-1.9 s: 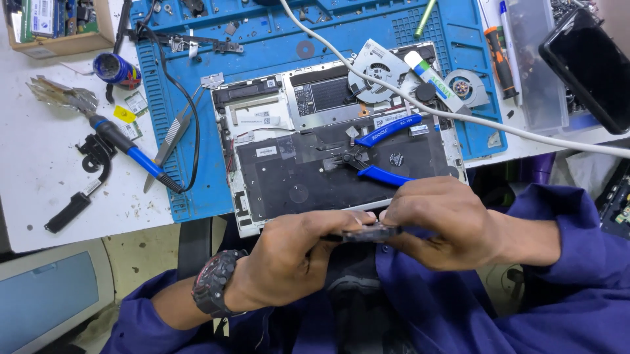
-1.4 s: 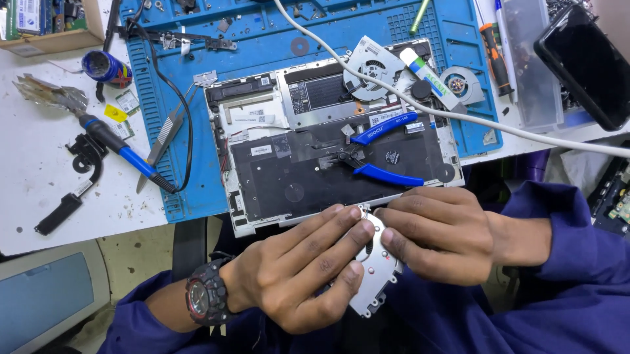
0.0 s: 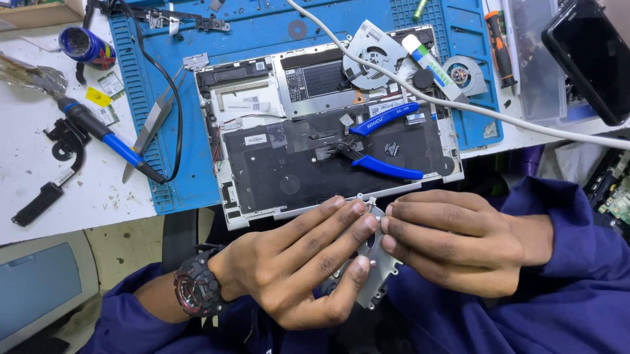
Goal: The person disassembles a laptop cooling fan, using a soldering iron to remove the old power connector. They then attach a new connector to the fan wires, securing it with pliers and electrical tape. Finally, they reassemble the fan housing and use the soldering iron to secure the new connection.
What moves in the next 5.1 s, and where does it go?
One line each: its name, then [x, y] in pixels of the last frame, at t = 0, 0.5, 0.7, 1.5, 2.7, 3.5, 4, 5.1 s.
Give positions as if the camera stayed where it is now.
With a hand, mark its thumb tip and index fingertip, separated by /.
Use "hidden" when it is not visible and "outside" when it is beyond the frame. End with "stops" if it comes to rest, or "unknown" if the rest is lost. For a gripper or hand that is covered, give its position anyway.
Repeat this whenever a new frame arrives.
silver and black laptop cooling fan: [372, 262] [359, 260] [358, 260] [352, 236] [366, 235] [365, 223] [375, 220] [365, 220]
left hand: [362, 270]/[358, 265] [372, 286]/[375, 269] [372, 284]/[375, 267] [354, 292]/[364, 284] [369, 273]/[359, 266] [367, 269]/[364, 256] [375, 271]/[361, 256] [367, 250]/[367, 244]
right hand: [400, 251]/[386, 243] [394, 252]/[383, 244] [394, 250]/[382, 243] [385, 239]/[386, 239] [411, 257]/[385, 238] [397, 251]/[389, 238] [406, 255]/[397, 237] [397, 249]/[392, 240]

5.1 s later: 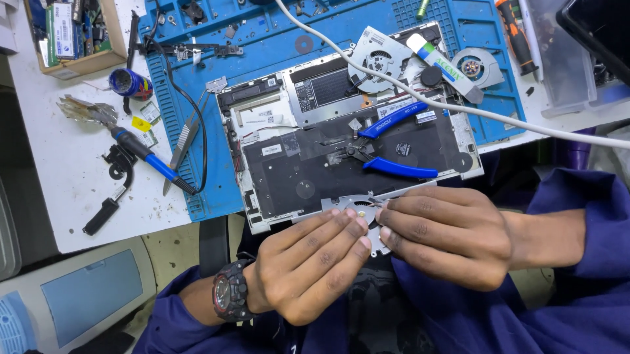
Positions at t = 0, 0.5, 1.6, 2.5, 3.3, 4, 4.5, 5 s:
silver and black laptop cooling fan: [364, 218] [363, 223] [374, 232] [364, 249] [372, 255] [370, 259] [360, 254] [362, 254]
left hand: [366, 246]/[367, 241] [369, 258]/[366, 252] [369, 240]/[376, 205] [333, 233]/[383, 225] [358, 246]/[384, 234] [372, 254]/[376, 242] [338, 238]/[372, 237] [350, 244]/[374, 240]
right hand: [395, 245]/[393, 237] [392, 251]/[396, 241] [403, 274]/[384, 251] [410, 237]/[394, 235] [409, 237]/[395, 237] [399, 244]/[392, 242] [385, 254]/[389, 231] [379, 259]/[408, 235]

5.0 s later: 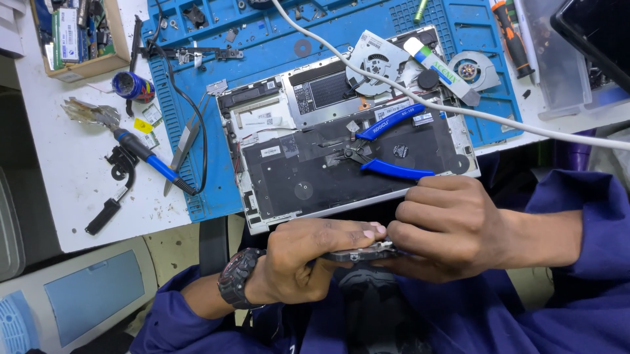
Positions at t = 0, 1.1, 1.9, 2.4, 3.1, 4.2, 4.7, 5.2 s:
silver and black laptop cooling fan: [358, 254] [364, 254] [368, 250] [356, 249] [359, 251] [356, 246] [368, 250] [316, 222]
left hand: [347, 243]/[370, 239] [359, 257]/[378, 240] [344, 245]/[378, 241] [337, 242]/[366, 237] [351, 251]/[367, 240] [339, 236]/[370, 233] [338, 239]/[368, 237] [292, 224]/[305, 217]
right hand: [375, 258]/[404, 235] [387, 265]/[416, 251] [385, 260]/[416, 246] [395, 261]/[388, 252] [403, 263]/[386, 253] [383, 247]/[383, 232] [380, 249]/[382, 236] [479, 60]/[477, 51]

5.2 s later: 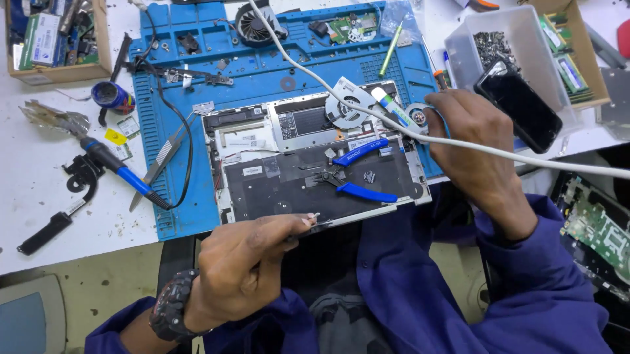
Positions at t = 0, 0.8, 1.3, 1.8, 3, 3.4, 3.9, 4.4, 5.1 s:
silver and black laptop cooling fan: [309, 229] [287, 206] [282, 185] [295, 199] [307, 198] [307, 199] [303, 198] [304, 193] [304, 192]
blue-handled cutting pliers: [350, 173] [341, 176] [354, 176] [349, 197] [341, 205] [339, 207] [351, 207] [356, 189] [350, 188]
left hand: [285, 232]/[300, 224] [283, 204]/[292, 185] [278, 187]/[283, 168] [291, 196]/[299, 179] [285, 203]/[305, 187] [284, 202]/[306, 188] [291, 193]/[305, 182] [296, 195]/[304, 181] [297, 193]/[304, 180]
right hand: [429, 111]/[427, 105] [335, 197]/[329, 160] [349, 197]/[340, 155] [350, 212]/[328, 176] [346, 223]/[323, 187] [342, 224]/[321, 187] [338, 228]/[345, 168] [345, 207]/[359, 155] [346, 202]/[350, 159]

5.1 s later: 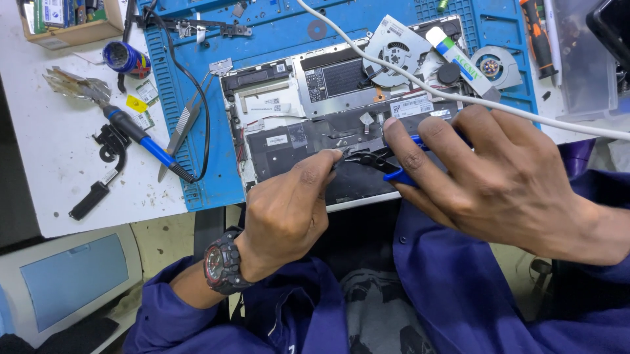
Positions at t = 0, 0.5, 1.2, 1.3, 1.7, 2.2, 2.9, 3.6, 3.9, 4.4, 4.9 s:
silver and black laptop cooling fan: [335, 167] [336, 166] [328, 167] [329, 162] [330, 163] [332, 164] [326, 162] [325, 167] [368, 228] [367, 226] [367, 232]
blue-handled cutting pliers: [393, 162] [392, 162] [381, 164] [382, 162] [384, 164] [383, 165] [369, 169] [384, 166] [386, 146] [394, 141] [394, 141]
left hand: [327, 169]/[335, 153] [326, 170]/[334, 155] [323, 170]/[330, 153] [323, 169]/[330, 151] [325, 170]/[330, 152] [326, 171]/[331, 154] [319, 172]/[326, 154] [315, 180]/[324, 165] [362, 247]/[363, 236] [341, 236]/[362, 220] [363, 232]/[376, 219]
right hand: [387, 180]/[395, 126] [387, 183]/[393, 125] [389, 163]/[390, 129] [382, 168]/[389, 126] [380, 182]/[388, 123] [379, 178]/[389, 130] [363, 196]/[386, 137] [375, 182]/[395, 127] [383, 172]/[383, 107] [397, 188]/[385, 160] [392, 226]/[387, 212]

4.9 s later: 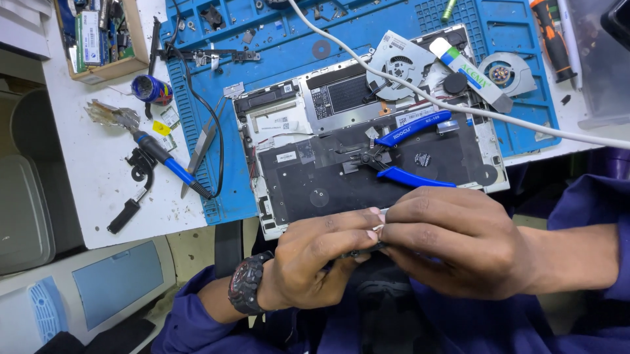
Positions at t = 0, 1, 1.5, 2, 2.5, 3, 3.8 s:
silver and black laptop cooling fan: [362, 250] [362, 254] [374, 246] [381, 245] [378, 251] [377, 256] [367, 256]
left hand: [359, 249]/[371, 237] [355, 257]/[363, 246] [351, 266]/[370, 260] [366, 266]/[376, 260] [355, 256]/[369, 255] [354, 251]/[368, 255] [347, 244]/[356, 249]
right hand: [386, 244]/[381, 230] [375, 263]/[375, 249] [389, 276]/[346, 199] [387, 275]/[339, 219] [380, 268]/[334, 225] [378, 270]/[332, 225] [375, 287]/[336, 214]

